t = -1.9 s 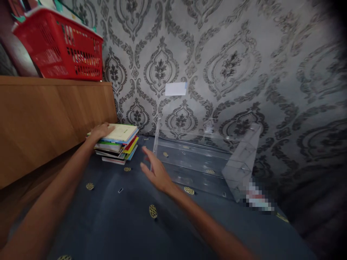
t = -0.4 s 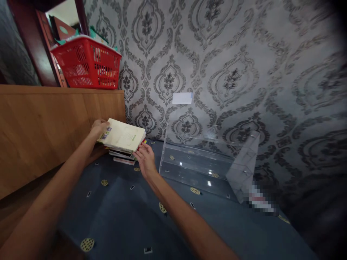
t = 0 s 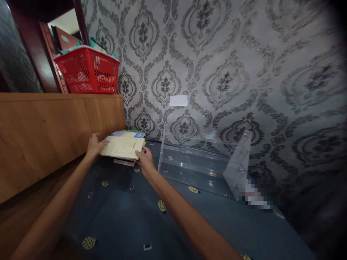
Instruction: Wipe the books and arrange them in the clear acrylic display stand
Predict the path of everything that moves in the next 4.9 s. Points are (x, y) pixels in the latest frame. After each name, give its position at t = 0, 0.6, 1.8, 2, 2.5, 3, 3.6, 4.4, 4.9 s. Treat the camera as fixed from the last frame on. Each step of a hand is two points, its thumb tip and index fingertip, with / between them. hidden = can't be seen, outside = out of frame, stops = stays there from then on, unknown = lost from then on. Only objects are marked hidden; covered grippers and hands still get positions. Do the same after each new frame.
cream and green paperback book: (123, 147) (162, 210) (194, 229) (193, 229) (196, 230) (195, 227) (194, 226) (195, 240) (197, 243)
right hand: (134, 150)/(140, 147) (191, 223)/(192, 207) (198, 229)/(193, 208) (218, 228)/(212, 210) (220, 229)/(213, 213) (221, 228)/(213, 213) (226, 225)/(215, 214) outside (171, 211)/(166, 198)

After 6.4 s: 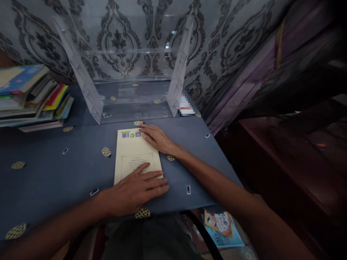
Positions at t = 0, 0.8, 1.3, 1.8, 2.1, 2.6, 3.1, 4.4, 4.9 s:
cream and green paperback book: (137, 160) (130, 156) (131, 161) (134, 164) (131, 164) (132, 164) (135, 156) (137, 158) (136, 159)
left hand: (150, 193)/(169, 190) (140, 200)/(148, 199) (116, 164)/(122, 167) (122, 150)/(124, 142) (124, 139)/(122, 136) (137, 145)/(133, 143) (136, 135)/(134, 135) (119, 152)/(127, 146) (120, 151)/(126, 148)
right hand: (143, 136)/(137, 131) (132, 154)/(125, 146) (116, 174)/(110, 161) (141, 176)/(137, 159) (140, 178)/(134, 159) (143, 182)/(136, 161) (145, 174)/(140, 161) (106, 148)/(105, 138) (139, 133)/(135, 128)

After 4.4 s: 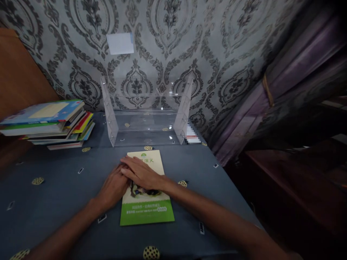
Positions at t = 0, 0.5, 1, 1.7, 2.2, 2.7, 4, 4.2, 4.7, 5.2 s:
cream and green paperback book: (146, 184) (145, 185) (144, 182) (145, 183) (145, 183) (131, 182) (136, 183) stops
left hand: (129, 175)/(137, 170) (131, 175)/(135, 172) (148, 184)/(168, 182) (131, 184)/(128, 185) (137, 194)/(141, 182) (155, 176)/(153, 167) (157, 166)/(154, 166) (156, 166)/(154, 165) (154, 166)/(151, 163) (138, 165)/(139, 159)
right hand: (120, 170)/(119, 160) (149, 158)/(145, 153) (156, 154)/(149, 152) (132, 199)/(127, 177) (155, 210)/(152, 189) (164, 175)/(157, 171) (171, 152)/(167, 151) (172, 152)/(167, 151) (171, 156)/(165, 155) (164, 161)/(160, 157)

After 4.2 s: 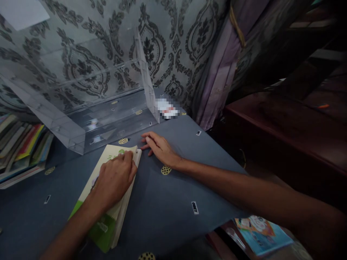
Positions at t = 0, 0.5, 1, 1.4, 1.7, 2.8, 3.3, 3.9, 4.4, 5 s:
cream and green paperback book: (110, 191) (113, 189) (111, 191) (123, 185) (121, 182) (121, 181) (120, 185) (125, 179) (124, 178) (122, 181)
left hand: (131, 161)/(130, 159) (129, 162)/(127, 159) (111, 168)/(113, 160) (112, 167)/(111, 169) (140, 189)/(137, 173) (146, 201)/(147, 186) (128, 180)/(131, 167) (101, 166)/(103, 156) (94, 161)/(92, 154) (96, 159)/(103, 155)
right hand: (145, 138)/(140, 139) (142, 144)/(137, 145) (136, 153)/(132, 150) (128, 144)/(123, 144) (130, 145)/(124, 146) (149, 167)/(141, 168) (139, 190)/(130, 173) (123, 157)/(118, 147) (126, 158)/(124, 146) (120, 155)/(121, 154)

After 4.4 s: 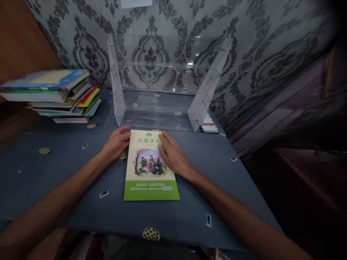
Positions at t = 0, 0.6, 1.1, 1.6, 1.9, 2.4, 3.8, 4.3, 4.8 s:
cream and green paperback book: (149, 162) (152, 162) (154, 167) (153, 166) (139, 164) (137, 163) (139, 155) stops
left hand: (133, 135)/(132, 128) (137, 134)/(142, 133) (144, 134)/(158, 138) (141, 132)/(154, 138) (143, 126)/(147, 136) (154, 140)/(152, 137) (162, 157)/(163, 150) stops
right hand: (159, 146)/(157, 135) (165, 141)/(159, 141) (170, 139)/(160, 142) (173, 138)/(161, 140) (168, 145)/(157, 150) (167, 143)/(162, 149) (179, 147)/(173, 144) stops

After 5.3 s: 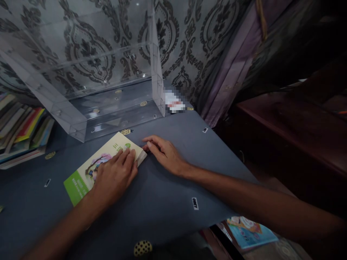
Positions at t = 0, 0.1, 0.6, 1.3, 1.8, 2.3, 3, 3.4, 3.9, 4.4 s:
cream and green paperback book: (105, 170) (105, 171) (105, 170) (104, 171) (105, 175) (102, 177) (115, 175) (117, 172) (116, 171) (117, 165)
left hand: (133, 160)/(135, 151) (133, 160)/(135, 151) (133, 162)/(136, 152) (136, 165)/(135, 154) (129, 158)/(129, 148) (126, 157)/(123, 144) (116, 153)/(107, 146) (128, 175)/(125, 157) (138, 201)/(140, 173) (137, 189)/(141, 167)
right hand: (147, 143)/(140, 142) (147, 143)/(140, 142) (147, 143)/(140, 142) (145, 149)/(139, 150) (143, 154)/(139, 155) (140, 156)/(133, 152) (127, 142)/(123, 139) (128, 143)/(122, 138) (128, 142)/(122, 136) (127, 141)/(121, 135)

